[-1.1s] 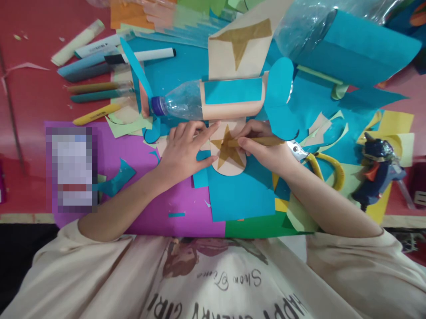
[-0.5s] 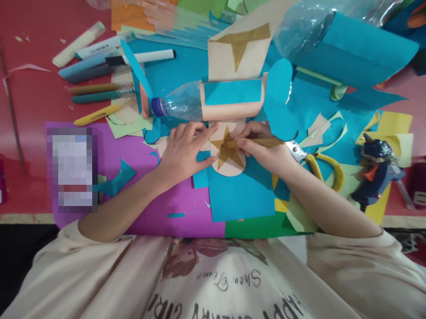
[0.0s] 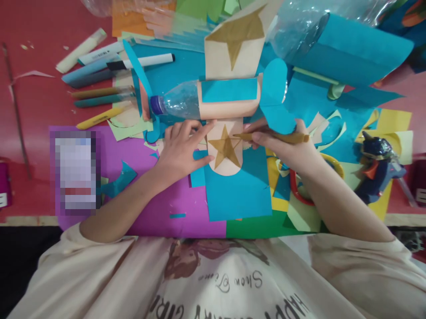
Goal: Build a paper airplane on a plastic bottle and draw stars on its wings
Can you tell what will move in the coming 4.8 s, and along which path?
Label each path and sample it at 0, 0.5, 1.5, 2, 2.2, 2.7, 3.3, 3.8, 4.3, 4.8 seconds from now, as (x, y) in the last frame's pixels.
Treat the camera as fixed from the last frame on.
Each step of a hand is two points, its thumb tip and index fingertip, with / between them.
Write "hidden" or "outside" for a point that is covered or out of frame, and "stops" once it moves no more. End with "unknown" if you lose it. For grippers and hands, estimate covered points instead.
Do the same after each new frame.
left hand: (209, 155)/(213, 123) (208, 154)/(217, 137) stops
right hand: (246, 136)/(247, 137) (238, 141)/(240, 137) (241, 139)/(240, 137) (240, 144)/(246, 148) (241, 143)/(246, 146) (242, 139)/(242, 139) (243, 141)/(249, 144) (245, 138)/(248, 141) (244, 137)/(247, 140) (241, 133)/(250, 137)

